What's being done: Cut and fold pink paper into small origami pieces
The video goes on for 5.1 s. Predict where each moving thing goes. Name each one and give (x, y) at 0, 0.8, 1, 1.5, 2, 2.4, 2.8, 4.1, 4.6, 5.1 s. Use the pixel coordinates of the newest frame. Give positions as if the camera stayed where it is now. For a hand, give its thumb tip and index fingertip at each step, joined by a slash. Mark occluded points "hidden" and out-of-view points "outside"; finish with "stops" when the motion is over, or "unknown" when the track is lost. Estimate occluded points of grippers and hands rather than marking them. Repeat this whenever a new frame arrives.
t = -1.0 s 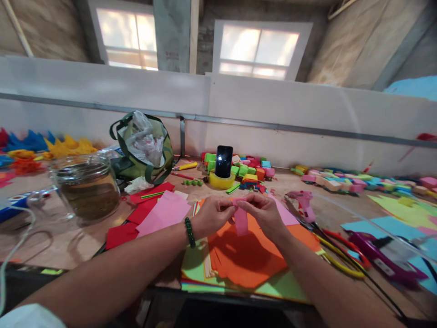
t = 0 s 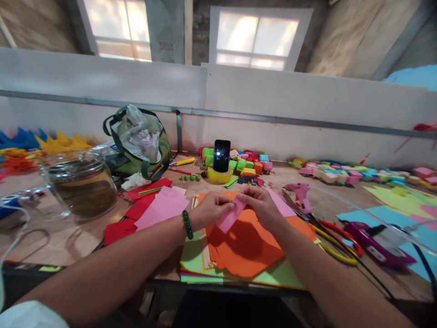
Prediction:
folded pink origami paper: (231, 215) (226, 223) (225, 223) (233, 215) (231, 216) (230, 217) (229, 219) (226, 221) (221, 229) (224, 224)
left hand: (237, 206)/(226, 213) (230, 216)/(231, 208) (228, 218)/(230, 215) (230, 223)/(230, 230) (230, 241)/(233, 235) (228, 253)/(234, 232) (226, 261)/(229, 238) (225, 276)/(227, 240) (225, 279)/(226, 240) (222, 273)/(225, 239)
right hand: (236, 195)/(239, 199) (230, 210)/(232, 213) (232, 210)/(233, 208) (237, 219)/(234, 204) (236, 218)/(233, 200) (237, 214)/(234, 200) (236, 215)/(234, 195) (233, 218)/(234, 192) (221, 226)/(223, 204) (222, 219)/(223, 198)

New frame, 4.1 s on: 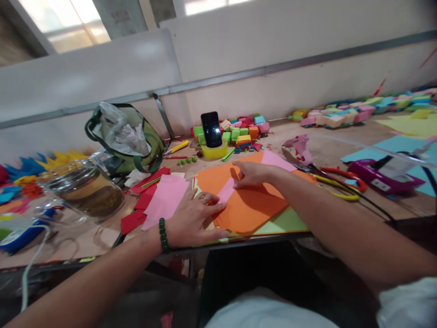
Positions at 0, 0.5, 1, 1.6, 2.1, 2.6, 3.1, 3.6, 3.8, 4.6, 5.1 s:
folded pink origami paper: (226, 191) (222, 200) (224, 194) (221, 193) (227, 192) (223, 177) (220, 176) (222, 179) (222, 180) (227, 180) (226, 175)
left hand: (229, 236)/(228, 207) (229, 238)/(228, 208) (226, 235)/(227, 207) (229, 247)/(228, 209) (232, 198)/(222, 192) (225, 171)/(222, 178) (224, 165)/(226, 179) (222, 167)/(220, 178) (226, 176)/(222, 178) (222, 173)/(212, 184) (219, 177)/(221, 172)
right hand: (233, 188)/(232, 164) (222, 197)/(223, 177) (222, 191)/(223, 172) (228, 190)/(228, 177) (225, 183)/(229, 183) (224, 170)/(227, 174) (226, 170)/(225, 170) (227, 182)/(228, 178) (227, 182)/(230, 181) (229, 169)/(230, 173) (231, 170)/(230, 170)

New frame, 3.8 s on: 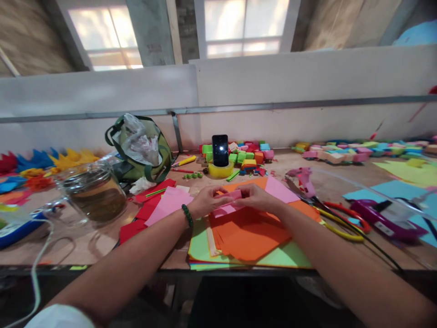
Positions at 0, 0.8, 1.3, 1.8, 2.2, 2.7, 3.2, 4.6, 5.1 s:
folded pink origami paper: (227, 200) (232, 201) (231, 196) (228, 200) (225, 203) (224, 202) (228, 203) (226, 208) (229, 192)
left hand: (232, 197)/(227, 198) (229, 194)/(217, 203) (224, 197)/(226, 192) (222, 198)/(230, 187) (222, 199)/(227, 190) (219, 202)/(222, 193) (226, 219)/(224, 221) (228, 196)/(221, 199) (229, 192)/(227, 186)
right hand: (232, 203)/(234, 202) (236, 191)/(236, 194) (237, 192)/(236, 191) (236, 204)/(229, 188) (234, 199)/(233, 190) (231, 200)/(230, 196) (229, 203)/(231, 196) (236, 200)/(233, 198) (235, 187)/(235, 177)

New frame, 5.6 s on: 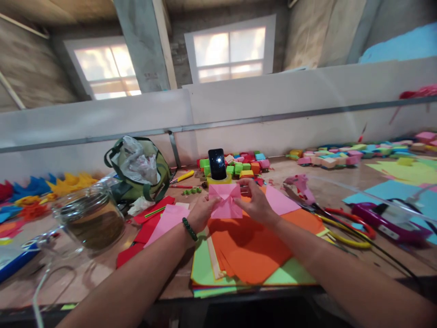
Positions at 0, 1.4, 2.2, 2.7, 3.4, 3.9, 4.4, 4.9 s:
folded pink origami paper: (225, 200) (233, 216) (231, 212) (234, 199) (229, 217) (229, 221) stops
left hand: (227, 198)/(226, 201) (225, 202)/(223, 202) (215, 194)/(215, 195) (219, 187)/(228, 193) (222, 222)/(218, 220) (221, 219)/(221, 217) (223, 219)/(221, 219) (212, 223)/(220, 216)
right hand: (235, 198)/(236, 184) (240, 212)/(231, 203) (242, 214)/(233, 203) (236, 199)/(237, 197) (236, 200)/(237, 196) (237, 213)/(239, 215) (234, 213)/(241, 216) (238, 214)/(230, 212)

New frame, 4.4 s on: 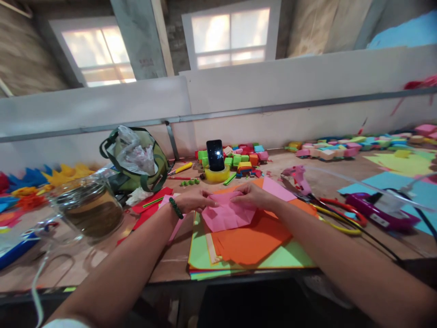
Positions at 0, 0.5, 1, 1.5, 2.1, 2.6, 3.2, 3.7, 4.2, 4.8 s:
folded pink origami paper: (227, 210) (225, 211) (225, 218) (223, 217) (225, 217) (224, 225) (222, 220) (224, 220) (221, 214) (224, 200)
left hand: (220, 208)/(218, 208) (209, 212)/(217, 206) (219, 213)/(218, 212) unknown
right hand: (231, 202)/(238, 205) (235, 204)/(227, 202) (232, 206)/(226, 208) (232, 207)/(228, 208) (238, 203)/(234, 204) (235, 207)/(224, 197) (226, 203)/(235, 202) (229, 202)/(240, 204) (227, 198)/(229, 201) (227, 192)/(230, 191)

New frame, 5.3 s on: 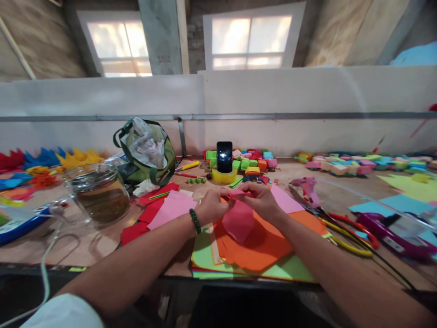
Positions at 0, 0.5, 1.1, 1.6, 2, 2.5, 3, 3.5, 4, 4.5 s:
folded pink origami paper: (238, 216) (233, 200) (237, 195) (232, 224) (236, 224) (237, 214) (235, 208) (234, 204) (236, 219) (235, 216)
left hand: (236, 203)/(239, 198) (238, 196)/(235, 174) (239, 203)/(242, 184) (232, 208)/(231, 215) (233, 210)/(231, 217) (234, 206)/(233, 213) (232, 201)/(231, 204) (228, 198)/(228, 200) (230, 206)/(235, 206) (227, 200)/(228, 204)
right hand: (236, 194)/(239, 194) (247, 192)/(249, 192) (248, 193)/(246, 193) (235, 203)/(235, 203) (232, 203)/(236, 205) (236, 197)/(239, 187) (237, 199)/(240, 198) (244, 196)/(243, 195) (236, 203)/(237, 203) (238, 202)/(240, 206)

